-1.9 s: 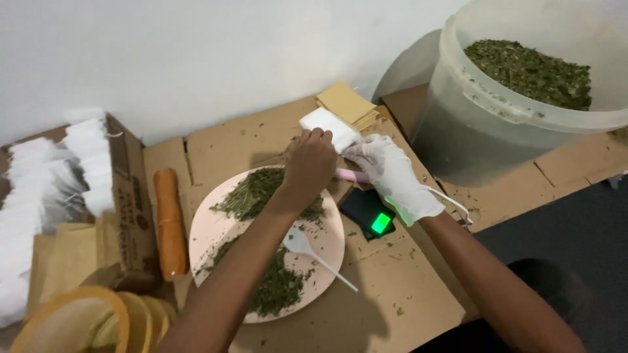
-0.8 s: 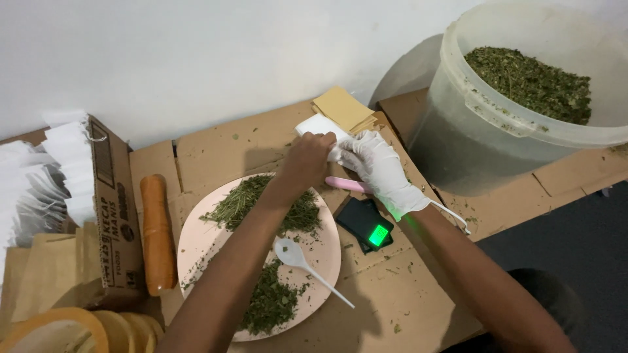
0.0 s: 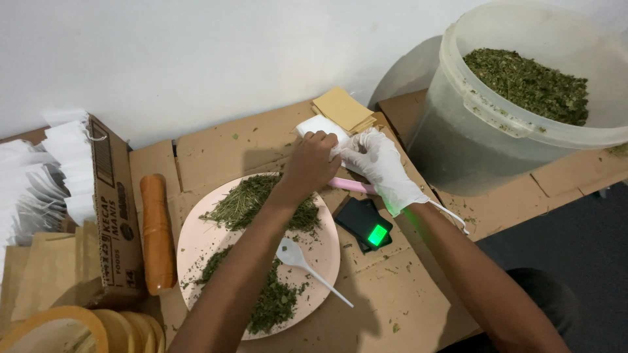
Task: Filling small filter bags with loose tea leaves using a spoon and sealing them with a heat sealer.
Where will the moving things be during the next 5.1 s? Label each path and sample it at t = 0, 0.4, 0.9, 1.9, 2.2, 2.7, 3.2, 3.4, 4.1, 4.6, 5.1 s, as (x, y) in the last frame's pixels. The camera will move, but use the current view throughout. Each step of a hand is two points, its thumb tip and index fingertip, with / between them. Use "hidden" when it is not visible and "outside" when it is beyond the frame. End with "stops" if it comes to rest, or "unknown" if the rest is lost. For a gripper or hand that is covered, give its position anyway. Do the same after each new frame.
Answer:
small white filter bag: (334, 138) (349, 159) (384, 144) (264, 255) (261, 258) (259, 255) (265, 254) (265, 251) (265, 245) (274, 255) (275, 258)
left hand: (337, 155)/(334, 148) (338, 150)/(335, 147) (347, 155)/(336, 146) (270, 253)/(260, 235) (268, 248)/(263, 232) (255, 241)/(264, 234) (261, 247)/(264, 234) (266, 247)/(267, 237) (262, 249)/(266, 243) (265, 250)/(272, 244) (294, 299)/(277, 227)
right hand: (344, 157)/(349, 156) (348, 156)/(351, 148) (402, 138)/(401, 132) (278, 241)/(273, 245) (287, 237)/(280, 232) (289, 229)/(280, 240) (269, 284)/(270, 265) (270, 260)/(276, 247) (274, 269)/(271, 242) (291, 263)/(276, 246) (303, 259)/(290, 249)

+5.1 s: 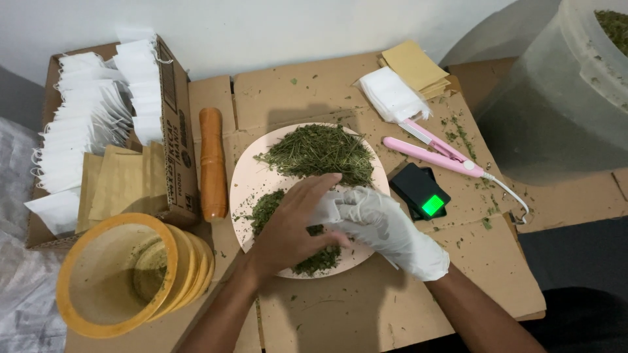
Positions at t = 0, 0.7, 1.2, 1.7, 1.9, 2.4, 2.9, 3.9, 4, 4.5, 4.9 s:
small white filter bag: (325, 209) (302, 191) (283, 179) (284, 189) (290, 190) (293, 194) (296, 194) (299, 199) (300, 200) (300, 205) (297, 205)
white plastic spoon: (389, 261) (389, 261) (348, 215) (365, 184) (367, 180) (368, 183) (363, 206) (369, 175) (369, 175) (340, 180) (308, 197)
left hand: (350, 250)/(337, 178) (319, 201)/(308, 168) (307, 193)/(284, 149) (300, 200)/(286, 166) (307, 202)/(291, 164) (309, 202)/(294, 174) (310, 208)/(298, 173) (309, 211)/(302, 179) (308, 214)/(302, 182) (308, 219)/(305, 186) (313, 214)/(301, 186)
right hand: (346, 216)/(336, 204) (339, 225)/(348, 208) (343, 224)/(341, 214) (354, 196)/(351, 167) (366, 170)/(356, 176) (358, 178)/(363, 181) (354, 186)/(366, 214) (379, 152)/(365, 162) (380, 153)/(365, 162) (333, 164)/(327, 178) (305, 190)/(303, 193)

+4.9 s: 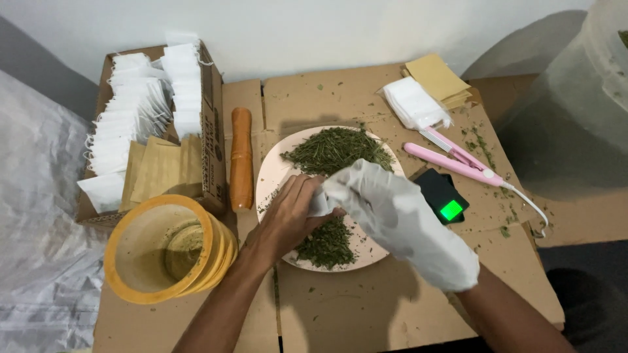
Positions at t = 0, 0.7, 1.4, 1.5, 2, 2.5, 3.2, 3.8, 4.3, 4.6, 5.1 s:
small white filter bag: (320, 202) (315, 195) (319, 194) (319, 194) (323, 202) (324, 204) (322, 203) (318, 204) (312, 195) stops
white plastic spoon: (339, 188) (389, 189) (383, 203) (387, 201) (384, 200) (387, 199) (382, 183) (335, 195) (381, 197) (375, 197) (381, 190)
left hand: (335, 212)/(325, 184) (325, 204)/(319, 177) (327, 203)/(322, 177) (328, 203)/(325, 177) (327, 217)/(329, 186) (322, 216)/(329, 187) (322, 214)/(325, 186) (321, 214)/(322, 187) (312, 202)/(314, 175) stops
right hand: (333, 184)/(329, 188) (387, 189)/(387, 185) (379, 195)/(382, 201) (386, 188)/(389, 200) (386, 189)/(385, 200) (389, 187)/(387, 197) (390, 174)/(388, 177) (332, 203)/(335, 192) (383, 195)/(381, 196) (373, 190)/(371, 194) (381, 188)/(379, 188)

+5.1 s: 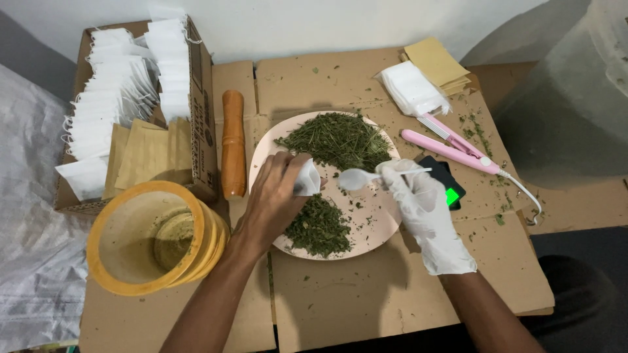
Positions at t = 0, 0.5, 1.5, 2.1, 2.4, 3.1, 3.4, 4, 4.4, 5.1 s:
small white filter bag: (306, 179) (307, 180) (310, 178) (314, 185) (315, 189) (305, 183) (307, 181) (309, 181) (308, 183) (311, 187)
white plastic spoon: (380, 176) (380, 176) (367, 197) (383, 168) (343, 168) (383, 172) (393, 199) (372, 199) (384, 186) (339, 175)
left hand: (305, 190)/(309, 160) (306, 190)/(309, 160) (310, 184)/(312, 158) (313, 192)/(315, 170) (316, 190)/(322, 172) (305, 183)/(309, 163) (307, 184)/(309, 164) (315, 184)/(313, 161) (313, 187)/(314, 166) (308, 190)/(314, 170)
right hand: (380, 173)/(378, 174) (381, 173)/(380, 171) (366, 182)/(368, 197) (394, 151)/(385, 160) (328, 168)/(324, 171) (387, 158)/(380, 168) (393, 176)/(393, 197) (371, 182)/(368, 194) (398, 170)/(388, 176) (330, 170)/(325, 172)

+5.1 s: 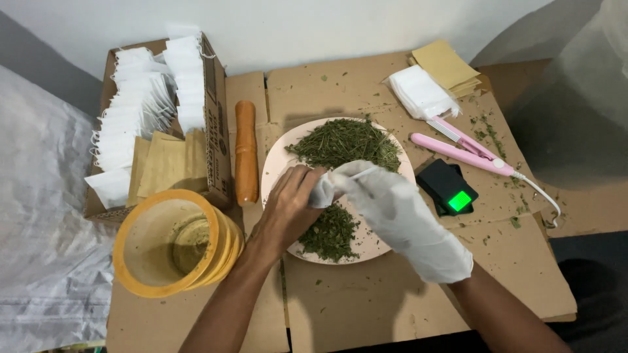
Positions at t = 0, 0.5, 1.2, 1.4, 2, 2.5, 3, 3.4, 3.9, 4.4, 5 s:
white plastic spoon: (348, 180) (387, 182) (377, 219) (378, 218) (409, 201) (382, 207) (392, 201) (400, 192) (379, 183) (358, 185) (373, 174)
left hand: (319, 195)/(324, 175) (316, 191)/(323, 167) (322, 192)/(324, 168) (322, 193)/(324, 169) (328, 193)/(324, 169) (326, 195)/(324, 171) (328, 210)/(338, 182) (320, 207)/(328, 181) (321, 210)/(329, 183) (329, 208)/(330, 176) (333, 203)/(326, 166)
right hand: (339, 175)/(335, 178) (378, 173)/(374, 175) (381, 210)/(379, 220) (380, 208)/(380, 221) (410, 189)/(409, 198) (378, 198)/(379, 208) (394, 189)/(391, 201) (409, 177)/(400, 184) (380, 172)/(377, 177) (349, 186)/(347, 184) (368, 166)/(359, 171)

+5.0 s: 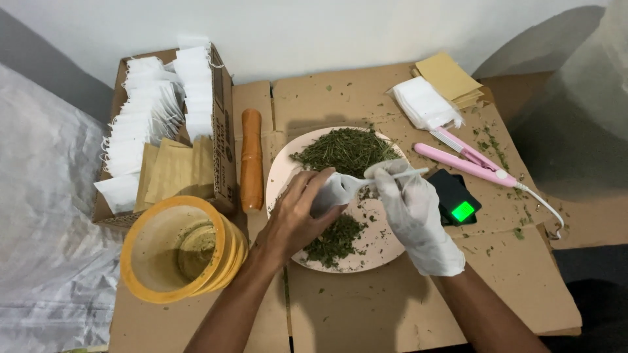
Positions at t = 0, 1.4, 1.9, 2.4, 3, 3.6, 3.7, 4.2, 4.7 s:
small white filter bag: (331, 193) (330, 191) (339, 190) (348, 192) (356, 190) (350, 191) (349, 188) (351, 195) (358, 201)
white plastic spoon: (378, 180) (375, 229) stops
left hand: (338, 209)/(331, 172) (340, 200)/(326, 166) (334, 198)/(336, 183) (338, 195)/(338, 196) (335, 198)/(335, 196) (339, 197)/(339, 197) (335, 198)/(334, 198) (338, 198)/(336, 201) (346, 211)/(342, 209)
right hand: (373, 173)/(364, 178) (379, 236)/(385, 222) (354, 185)/(353, 181) (350, 209)/(348, 192) (331, 202)/(336, 191) (331, 204)/(336, 192) (330, 202)/(334, 188) (333, 200)/(336, 189) (336, 197)/(339, 190)

